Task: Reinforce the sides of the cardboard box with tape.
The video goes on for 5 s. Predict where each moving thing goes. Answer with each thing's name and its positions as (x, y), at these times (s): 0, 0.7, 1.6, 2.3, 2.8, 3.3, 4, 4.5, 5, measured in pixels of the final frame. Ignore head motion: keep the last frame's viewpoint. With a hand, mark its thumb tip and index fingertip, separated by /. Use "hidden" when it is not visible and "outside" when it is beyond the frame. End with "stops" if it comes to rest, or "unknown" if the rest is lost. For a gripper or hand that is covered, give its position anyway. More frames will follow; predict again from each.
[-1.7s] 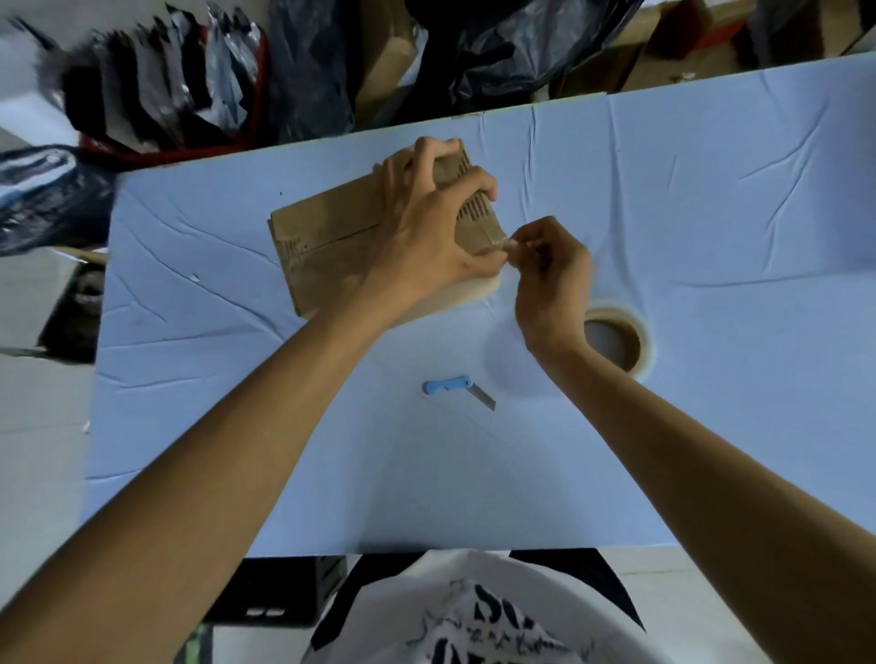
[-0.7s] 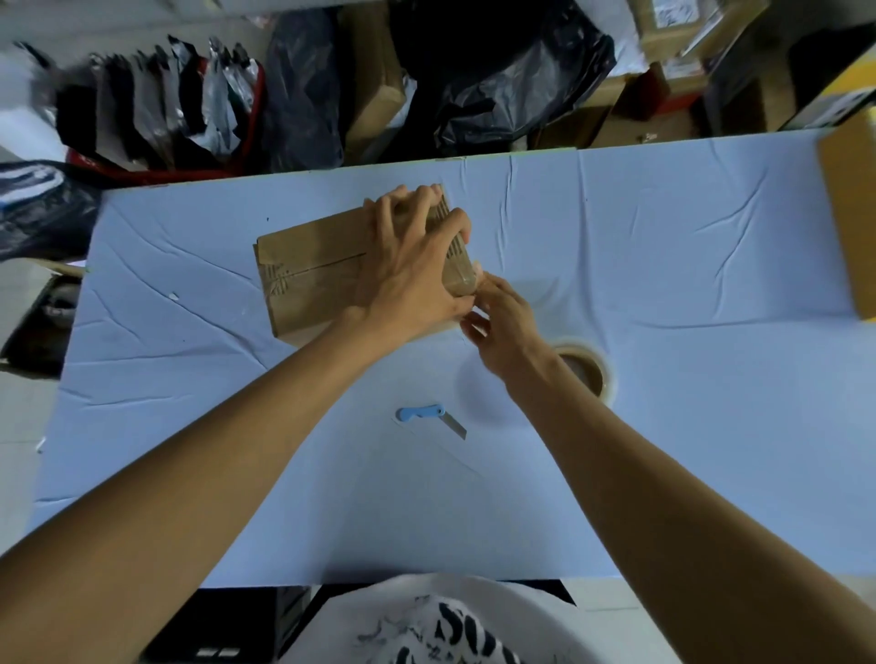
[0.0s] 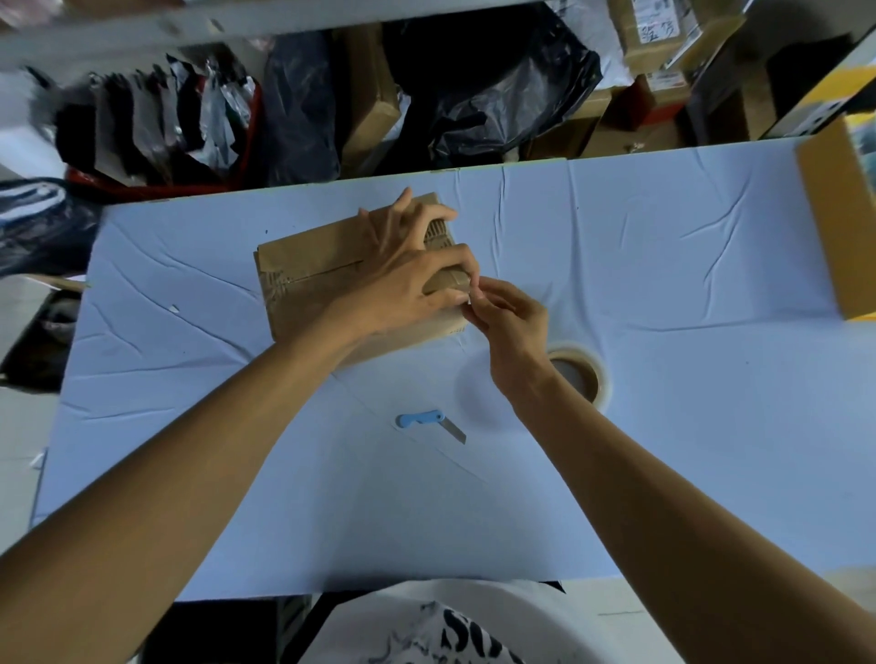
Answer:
brown cardboard box: (361, 279) (364, 283) (345, 292) (355, 284) (365, 285) (350, 295) (349, 299) (361, 310) (359, 313)
left hand: (467, 285)/(469, 281) (443, 300)/(465, 211) (401, 291)/(435, 213) unknown
right hand: (473, 293)/(467, 283) (474, 309)/(464, 306) (356, 342)/(408, 258) (422, 343)/(414, 259) (398, 360)/(454, 253) (450, 281)/(473, 255) (457, 288)/(457, 276) (424, 343)/(453, 277) (424, 347)/(446, 271)

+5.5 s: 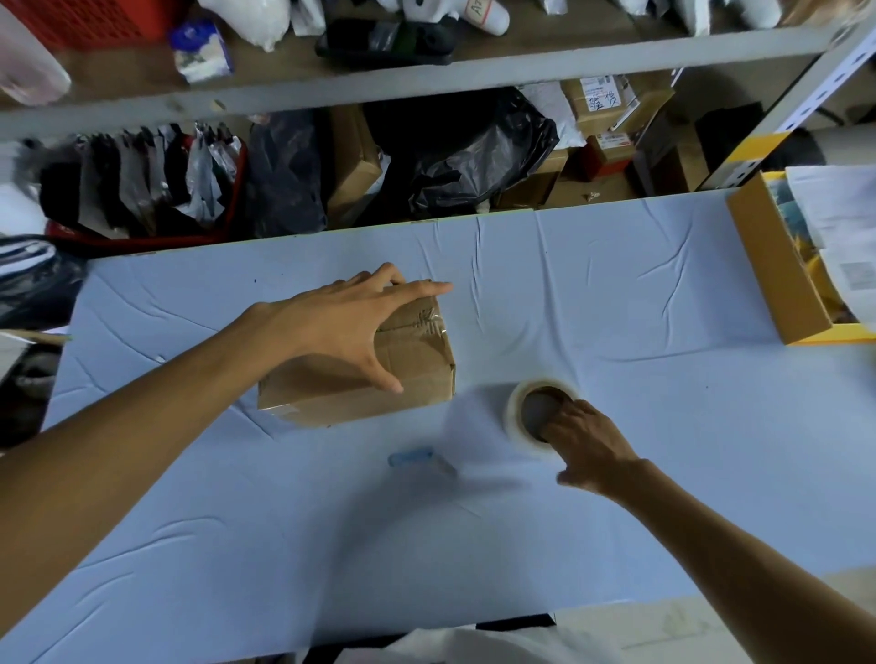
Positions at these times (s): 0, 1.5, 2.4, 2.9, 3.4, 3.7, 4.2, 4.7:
clear packing tape roll: (543, 415) (530, 235) (506, 265) (511, 253) (517, 259) (512, 255) (495, 267) (489, 286)
left hand: (407, 391)/(450, 280) (482, 258)/(474, 221) (463, 252)/(459, 259) (474, 225)/(457, 244) (461, 233)/(455, 254) (450, 227)/(464, 239) (464, 238)/(459, 212) (462, 243)/(466, 242)
right hand: (553, 479)/(542, 443) (517, 290)/(521, 269) (507, 319)/(513, 305) (513, 311)/(511, 290) (513, 308)/(517, 294) (503, 302)/(514, 291) (492, 309)/(493, 272) (491, 315)/(487, 295)

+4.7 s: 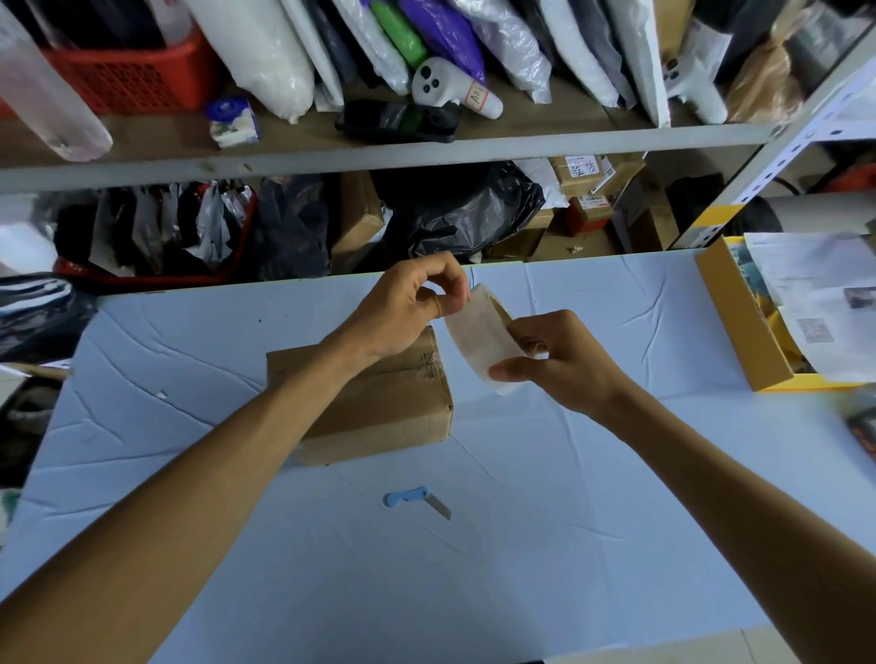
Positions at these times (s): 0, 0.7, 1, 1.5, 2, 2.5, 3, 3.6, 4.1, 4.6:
clear packing tape roll: (489, 338) (508, 342) (519, 352) (520, 354) (519, 402) (538, 466) (500, 486) (482, 481) stops
left hand: (463, 297)/(467, 298) (455, 296)/(458, 305) (475, 299)/(468, 299) (465, 311)/(462, 308) (454, 290)/(450, 294) (454, 301)/(448, 302) (435, 318)/(430, 306) stops
right hand: (488, 361)/(483, 343) (508, 353)/(504, 351) (516, 356)/(517, 361) (508, 350)/(518, 356) (511, 378)/(527, 400) (502, 390)/(542, 424) (467, 401)/(518, 436) (455, 398)/(489, 435) (456, 396)/(490, 434) (447, 397)/(492, 435)

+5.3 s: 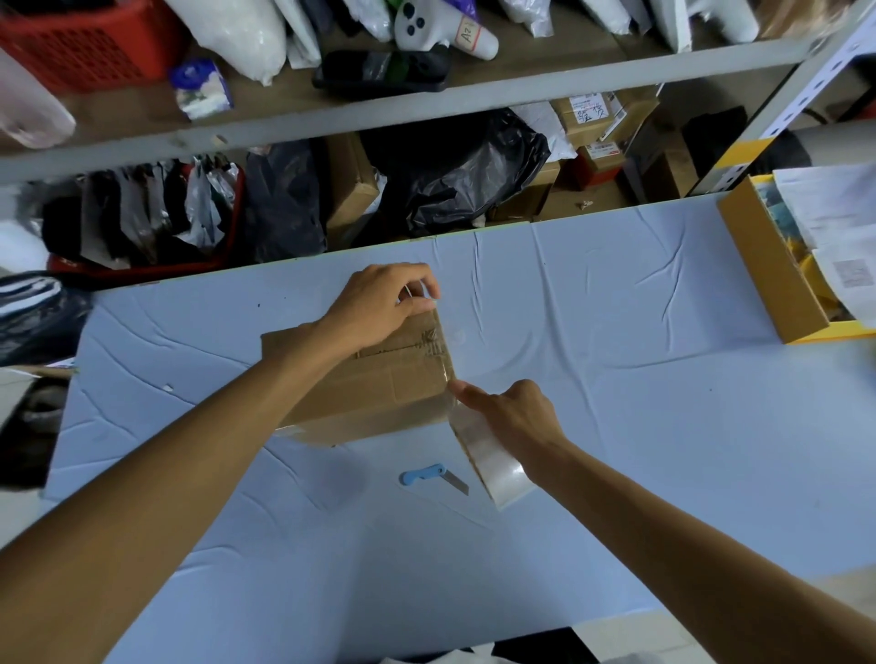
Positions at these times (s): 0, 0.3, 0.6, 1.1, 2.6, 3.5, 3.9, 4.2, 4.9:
clear packing tape roll: (493, 453) (494, 456) (493, 456) (493, 453) (501, 399) (500, 398) (506, 419) (521, 448) (549, 442)
left hand: (434, 299)/(437, 297) (435, 308)/(448, 305) (437, 326)/(447, 321) (433, 323)/(444, 324) (449, 304)/(460, 310) (464, 335)/(464, 330) (454, 329)/(459, 326) (455, 334)/(451, 329) (448, 316)/(451, 318)
right hand: (452, 373)/(489, 410) (453, 375)/(491, 409) (453, 376)/(489, 409) (451, 373)/(493, 409) (473, 345)/(498, 347) (473, 362)/(494, 348) (482, 377)/(488, 374) (493, 395)/(496, 396) (513, 382)/(511, 385)

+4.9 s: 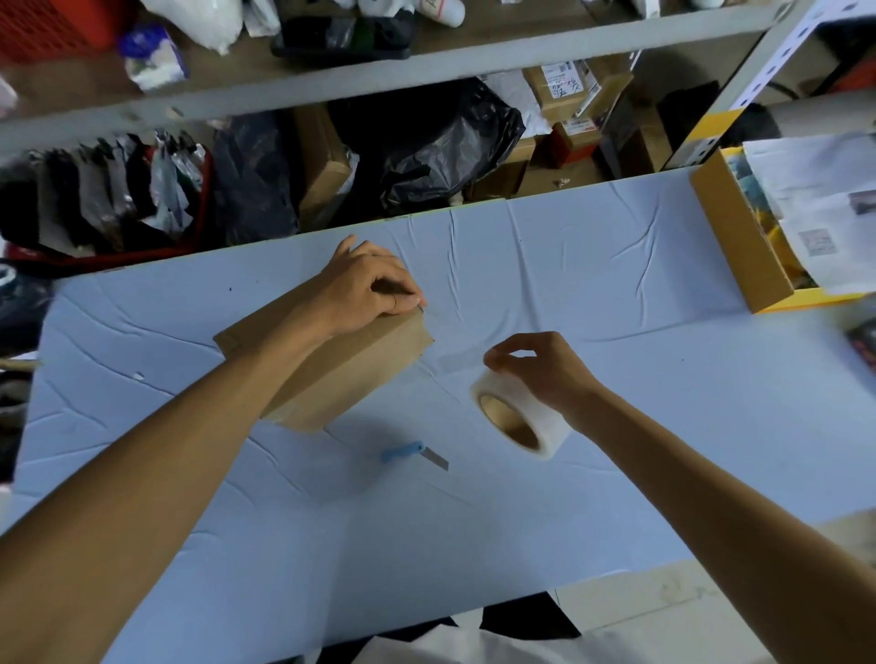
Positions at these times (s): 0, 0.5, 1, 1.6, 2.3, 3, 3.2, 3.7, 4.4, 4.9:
clear packing tape roll: (521, 412) (526, 406) (525, 417) (519, 436) (528, 441) (521, 435) (519, 435) (524, 432) (530, 430) (521, 430)
small blue folding knife: (415, 452) (415, 452) (415, 452) (415, 452) (420, 464) (402, 363) (406, 345) (414, 347) (413, 343) (403, 348)
left hand: (419, 290)/(423, 293) (424, 287)/(427, 293) (421, 296)/(426, 293) (424, 290)/(442, 285) (432, 466)/(413, 451) (416, 357)/(402, 363) (415, 335)/(402, 346) (419, 349)/(410, 354) (430, 336)/(415, 342) (420, 345)/(399, 353)
right hand: (485, 355)/(484, 357) (487, 348)/(487, 347) (485, 359)/(490, 356) (468, 373)/(480, 379) (474, 382)/(490, 383) (466, 374)/(480, 374) (464, 373)/(479, 374) (469, 369)/(481, 371) (470, 369)/(485, 368) (465, 373)/(477, 370)

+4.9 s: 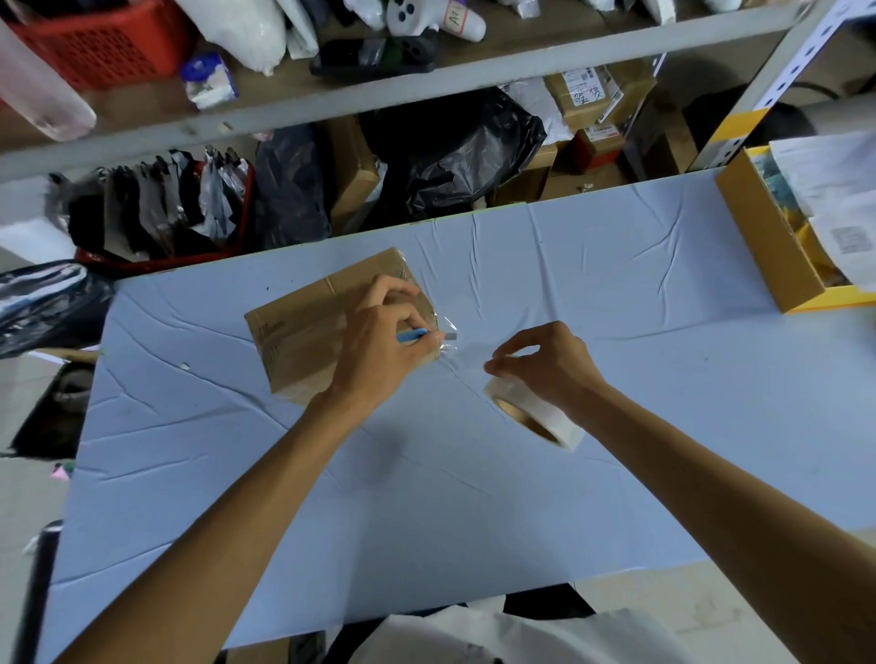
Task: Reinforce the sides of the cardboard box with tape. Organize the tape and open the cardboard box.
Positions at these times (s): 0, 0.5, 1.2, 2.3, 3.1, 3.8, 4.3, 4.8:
clear packing tape roll: (534, 411) (528, 408) (518, 398) (547, 420) (512, 366) (485, 373) stops
small blue folding knife: (423, 334) (429, 339) (419, 339) (426, 337) (428, 397) (401, 410) stops
left hand: (439, 332)/(419, 340) (435, 344)/(426, 348) (430, 346)/(420, 347) (431, 336)/(421, 334) (460, 406)/(448, 400) (448, 361)/(431, 369) (406, 302)/(409, 259) (424, 334)/(410, 262)
right hand: (482, 360)/(494, 358) (473, 361)/(486, 357) (472, 356)/(479, 348) (518, 376)/(524, 384) (507, 380)/(518, 338) (445, 344)/(470, 336) (424, 319)/(438, 319) (425, 348)/(438, 320)

